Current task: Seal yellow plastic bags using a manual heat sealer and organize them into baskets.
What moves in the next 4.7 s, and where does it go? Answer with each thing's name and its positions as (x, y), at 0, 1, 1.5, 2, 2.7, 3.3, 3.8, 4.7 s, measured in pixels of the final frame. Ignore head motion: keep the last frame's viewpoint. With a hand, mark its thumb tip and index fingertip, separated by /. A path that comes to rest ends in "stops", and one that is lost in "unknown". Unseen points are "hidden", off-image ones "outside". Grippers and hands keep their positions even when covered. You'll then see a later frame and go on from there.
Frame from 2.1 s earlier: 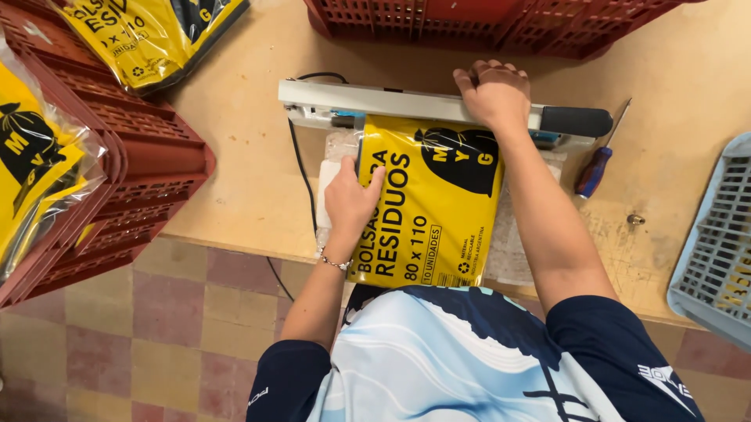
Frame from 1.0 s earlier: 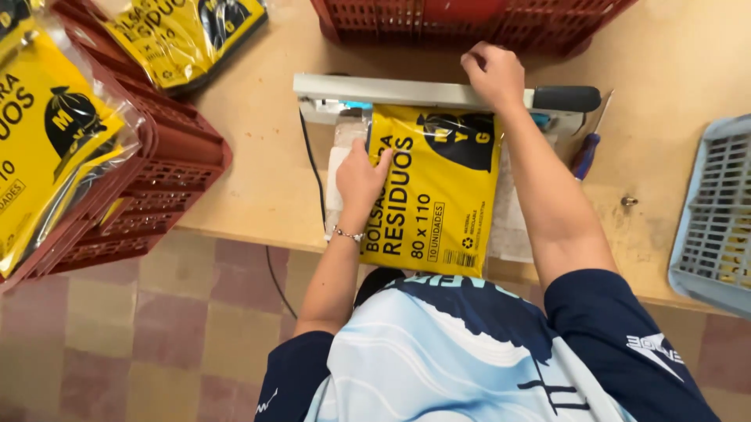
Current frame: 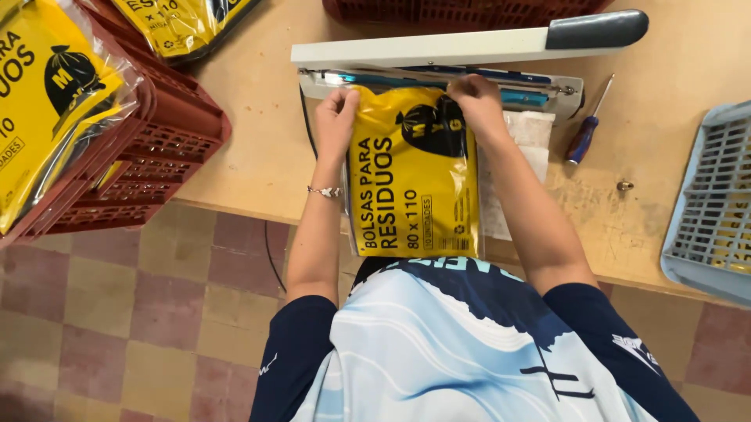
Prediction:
yellow pack of garbage bags: (414, 171) (422, 164) (405, 13) outside outside outside hidden hidden
yellow pack of garbage bags: hidden outside outside outside outside (288, 120) (418, 184) (422, 172)
left hand: (356, 92)/(354, 106) (391, 80)/(388, 83) (249, 169)/(247, 158) (37, 65)/(21, 55) outside (261, 46)/(276, 61) (386, 167)/(376, 147) (366, 90)/(366, 91)
right hand: (448, 89)/(449, 87) (435, 200)/(443, 183) unknown

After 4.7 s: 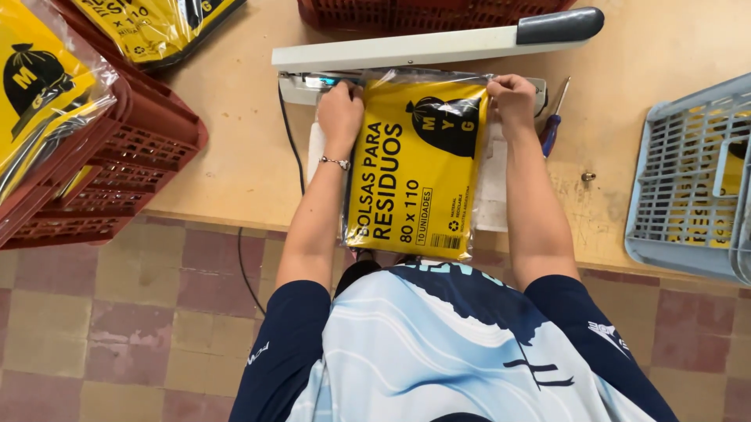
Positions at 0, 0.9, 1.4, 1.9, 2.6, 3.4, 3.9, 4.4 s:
white heat sealer lever with black handle: (439, 45) (439, 45) (439, 45) (439, 45) (439, 45) (418, 82) (422, 87) (426, 90)
yellow pack of garbage bags: (417, 166) (420, 160) (418, 164) (417, 163) (418, 159) (406, 165) (414, 149) (419, 150)
left hand: (356, 91)/(355, 93) (377, 107)/(356, 86) (356, 94)/(351, 97) (347, 93)/(347, 97) (454, 154)/(448, 112) (447, 145)/(442, 110) (376, 160)/(350, 135) (375, 149)/(356, 138)
right hand: (491, 91)/(488, 87) (484, 96)/(490, 92) (486, 91)/(488, 90) (489, 94)/(494, 95) (489, 89)/(484, 92) (444, 53)/(449, 58) (446, 56)/(454, 71) (448, 58)/(456, 70)

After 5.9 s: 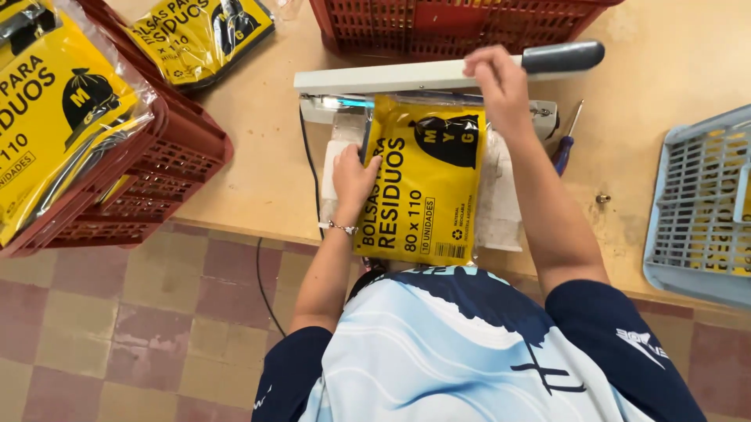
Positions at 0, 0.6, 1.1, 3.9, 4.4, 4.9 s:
yellow pack of garbage bags: (420, 178) (427, 182) outside outside stops
yellow pack of garbage bags: (49, 129) (49, 129) (49, 129) (67, 111) (60, 119) (401, 78)
left hand: (380, 155)/(367, 157) (364, 183)/(354, 181) (301, 211)/(297, 208) (180, 102)/(153, 96) (76, 55)/(97, 93) (296, 123)/(316, 138)
right hand: (479, 68)/(467, 66) (447, 209)/(457, 191) outside unknown

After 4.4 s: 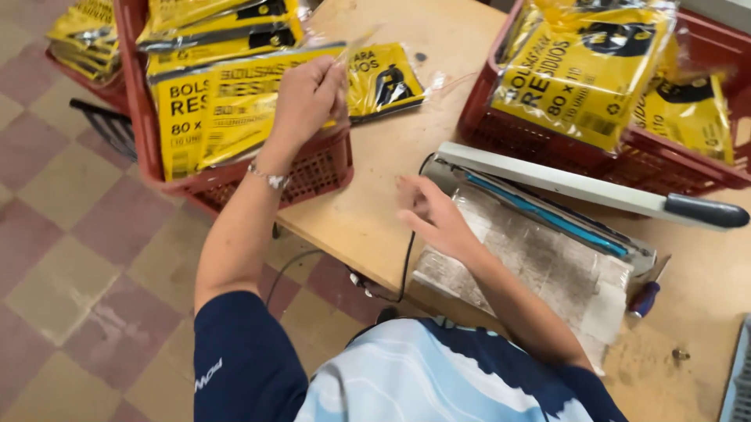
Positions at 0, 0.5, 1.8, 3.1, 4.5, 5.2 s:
white heat sealer lever with black handle: (593, 188) (593, 188) (593, 188) (574, 187) (537, 206) (546, 198)
yellow pack of garbage bags: (268, 103) (615, 178) (504, 275) (495, 268) (511, 268) (507, 268)
left hand: (343, 69)/(338, 98) (584, 178)/(594, 195) (481, 213)/(469, 203) (469, 182)/(463, 190) (487, 240)/(458, 222) (485, 236)/(462, 225)
right hand: (401, 215)/(402, 183) (460, 200)/(502, 160) (550, 250)/(558, 239) (581, 165)/(586, 175) (544, 190)/(556, 201) (566, 179)/(569, 191)

